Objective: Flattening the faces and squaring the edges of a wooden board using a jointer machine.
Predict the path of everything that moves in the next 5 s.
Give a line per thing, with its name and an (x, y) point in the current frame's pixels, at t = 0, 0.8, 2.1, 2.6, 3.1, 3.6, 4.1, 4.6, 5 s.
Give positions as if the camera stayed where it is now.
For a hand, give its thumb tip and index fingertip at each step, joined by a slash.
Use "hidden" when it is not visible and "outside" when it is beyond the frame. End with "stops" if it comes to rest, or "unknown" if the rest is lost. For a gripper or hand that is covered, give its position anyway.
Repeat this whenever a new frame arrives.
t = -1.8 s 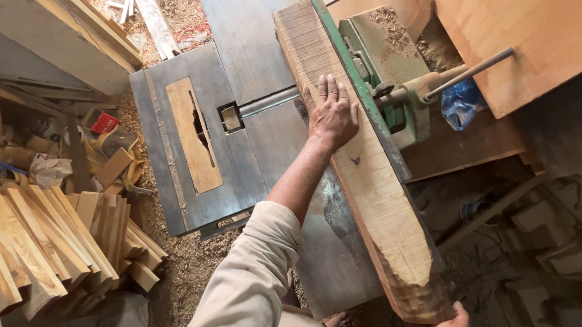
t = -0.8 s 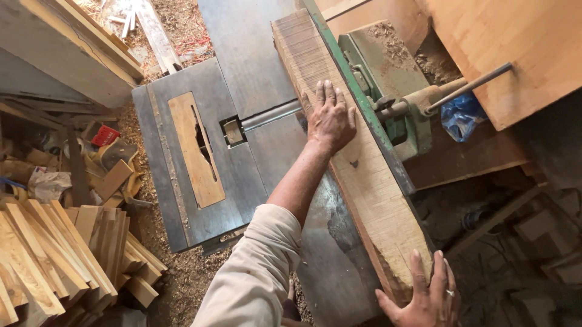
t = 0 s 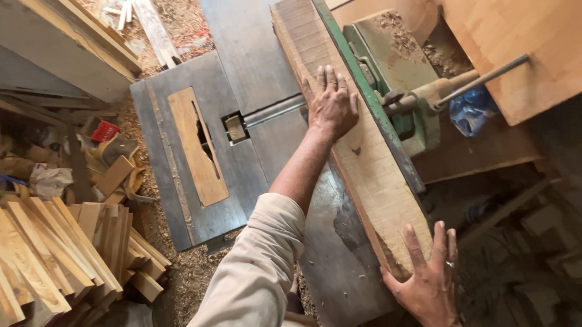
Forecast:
thick wooden board: (363, 149) (354, 132) (343, 106) (341, 96) (336, 90) (329, 82) (327, 76) (323, 72) (307, 72)
left hand: (354, 95)/(337, 72) (346, 78)/(329, 58) (334, 55)/(318, 37) (332, 47)/(317, 29) (327, 41)/(314, 23) (322, 33)/(308, 15) (319, 28)/(305, 10) (319, 26)/(310, 22) (258, 100)/(253, 77)
right hand: (383, 270)/(406, 225) (376, 250)/(397, 204) (365, 221)/(386, 175) (361, 209)/(382, 165) (354, 202)/(376, 158) (349, 194)/(371, 152) (348, 187)/(369, 143) (345, 182)/(367, 138) (335, 178)/(355, 133)

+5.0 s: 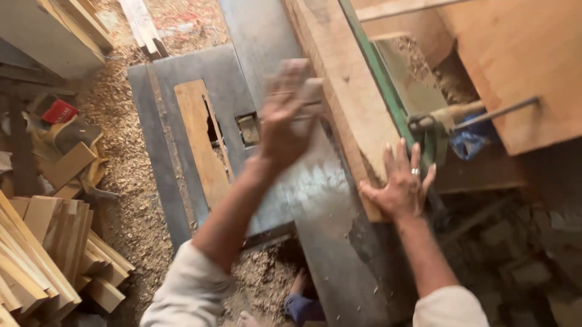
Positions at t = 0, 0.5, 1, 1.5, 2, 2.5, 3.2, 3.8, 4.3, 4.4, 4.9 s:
thick wooden board: (347, 78) (336, 72) (333, 62) (333, 51) (340, 77) (338, 71) (329, 47) (324, 30) (321, 16) (319, 14) outside
left hand: (314, 103)/(315, 79) (172, 184)/(148, 177) (171, 182)/(154, 184) (171, 182)/(156, 184) (172, 182)/(156, 185) (172, 183)/(155, 183) (169, 185)/(152, 183) (171, 184)/(154, 183) (171, 183)/(157, 182) (172, 182)/(158, 182) (174, 178)/(158, 178)
right hand: (362, 187)/(388, 146) (352, 179)/(378, 135) (349, 167)/(375, 122) (347, 155)/(372, 109) (343, 143)/(366, 97) (341, 130)/(365, 84) (336, 115)/(360, 68) (333, 103)/(357, 55) (330, 88)/(352, 40) (329, 86)/(350, 38) (323, 69)/(343, 22)

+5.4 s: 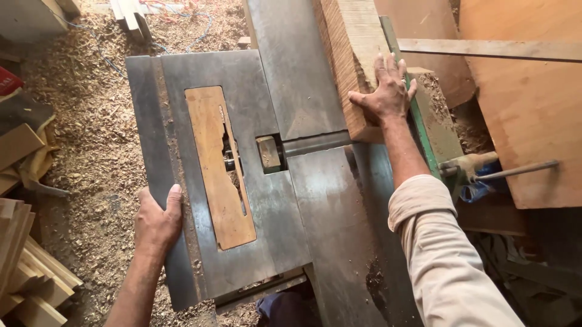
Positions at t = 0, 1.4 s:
thick wooden board: (353, 25) (238, 13)
left hand: (176, 188)/(154, 189) (159, 184)/(176, 190)
right hand: (348, 99)/(378, 56) (218, 136)/(256, 98)

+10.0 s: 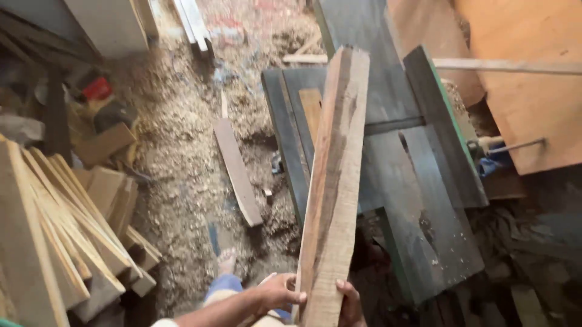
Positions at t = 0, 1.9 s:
thick wooden board: (336, 177) (371, 295)
left hand: (307, 294)/(308, 279) (379, 296)/(390, 302)
right hand: (341, 278)/(311, 269) outside

